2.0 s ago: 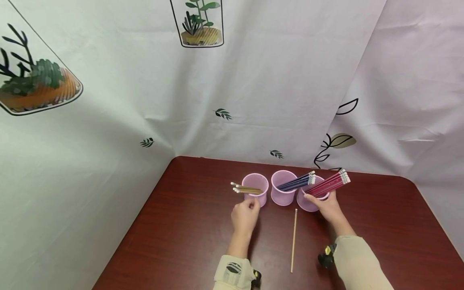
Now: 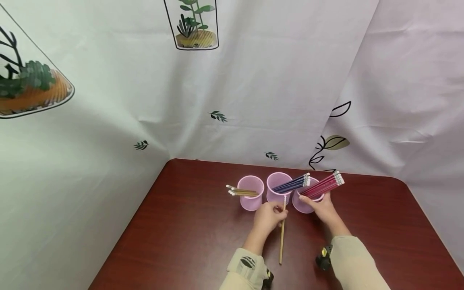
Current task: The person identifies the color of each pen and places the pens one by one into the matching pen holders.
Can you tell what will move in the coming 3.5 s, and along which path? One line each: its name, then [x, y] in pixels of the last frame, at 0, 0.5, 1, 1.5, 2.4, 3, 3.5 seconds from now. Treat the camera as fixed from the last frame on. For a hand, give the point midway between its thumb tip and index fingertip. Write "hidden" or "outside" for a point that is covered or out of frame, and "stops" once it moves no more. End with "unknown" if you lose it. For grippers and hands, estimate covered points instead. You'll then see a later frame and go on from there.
yellow pencil with white eraser: [283, 230] [280, 213] [268, 198] [261, 192] [248, 185] [250, 186] [250, 192]
left hand: [285, 215] [278, 198] [264, 185] [256, 178] [241, 174] [243, 181] [243, 189]

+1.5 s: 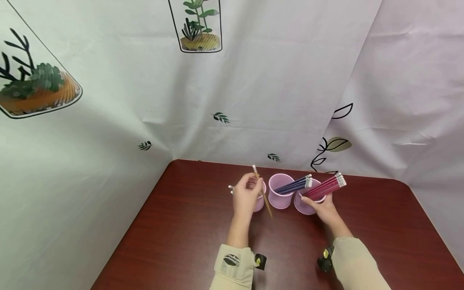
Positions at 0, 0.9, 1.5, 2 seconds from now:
yellow pencil with white eraser: [263, 192] [251, 184] [252, 186] [252, 192]
left hand: [258, 179] [243, 174] [246, 182] [245, 189]

